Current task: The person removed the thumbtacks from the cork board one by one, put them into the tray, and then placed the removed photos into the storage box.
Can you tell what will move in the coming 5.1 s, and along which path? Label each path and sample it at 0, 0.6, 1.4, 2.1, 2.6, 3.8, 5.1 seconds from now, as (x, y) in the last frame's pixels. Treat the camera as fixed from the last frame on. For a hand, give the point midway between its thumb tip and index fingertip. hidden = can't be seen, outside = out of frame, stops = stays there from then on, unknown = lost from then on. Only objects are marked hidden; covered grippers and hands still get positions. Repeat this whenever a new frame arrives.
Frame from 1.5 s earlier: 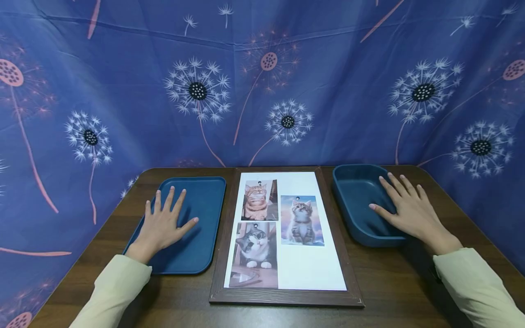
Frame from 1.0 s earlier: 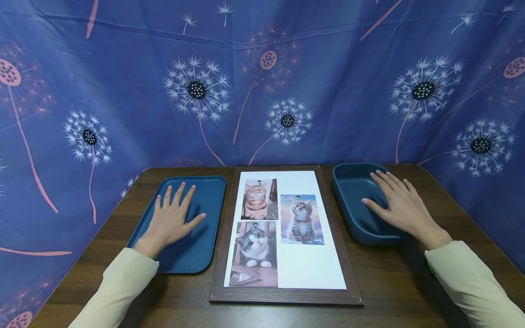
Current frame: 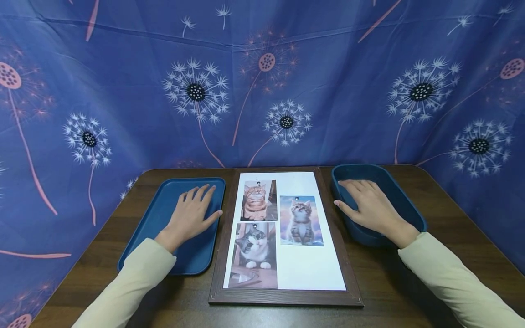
left hand: (221, 200) (235, 202) (253, 206) (268, 208) (279, 205) (298, 202) (305, 201)
right hand: (345, 194) (327, 204) (316, 218) (312, 225) (312, 228) stops

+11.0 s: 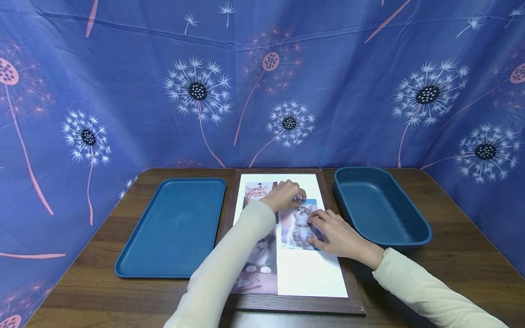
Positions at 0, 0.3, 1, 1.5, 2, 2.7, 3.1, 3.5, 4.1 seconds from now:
left hand: (308, 203) (308, 203) (304, 199) (294, 198) (277, 196) (257, 194) (243, 193) (234, 194) (222, 197)

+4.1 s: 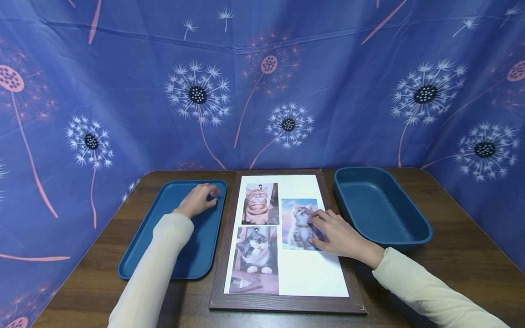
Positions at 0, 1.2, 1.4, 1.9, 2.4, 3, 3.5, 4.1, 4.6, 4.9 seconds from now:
left hand: (223, 198) (219, 197) (221, 194) (236, 193) (250, 195) (270, 201) (284, 205) (294, 205) stops

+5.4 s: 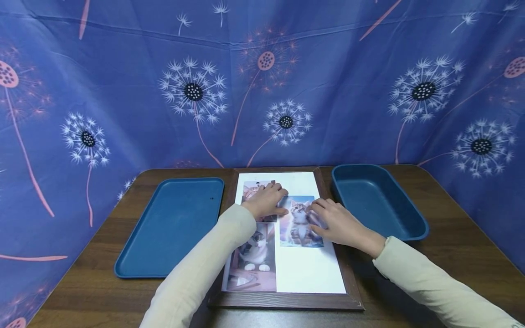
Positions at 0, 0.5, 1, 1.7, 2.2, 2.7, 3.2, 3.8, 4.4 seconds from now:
right hand: (314, 220) (325, 207) (342, 197) (373, 193) (397, 192) (409, 192) (416, 195) stops

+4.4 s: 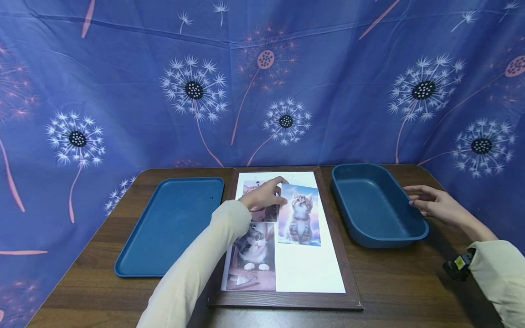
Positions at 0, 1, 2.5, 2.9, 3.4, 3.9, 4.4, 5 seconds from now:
photo of a tabby kitten against a pastel sky: (299, 214) (308, 200) (352, 194) (357, 199) (357, 205) (360, 208) (363, 206) (368, 211)
left hand: (293, 192) (301, 179) (339, 173) (345, 177) (348, 182) (350, 185) (350, 183) (346, 185)

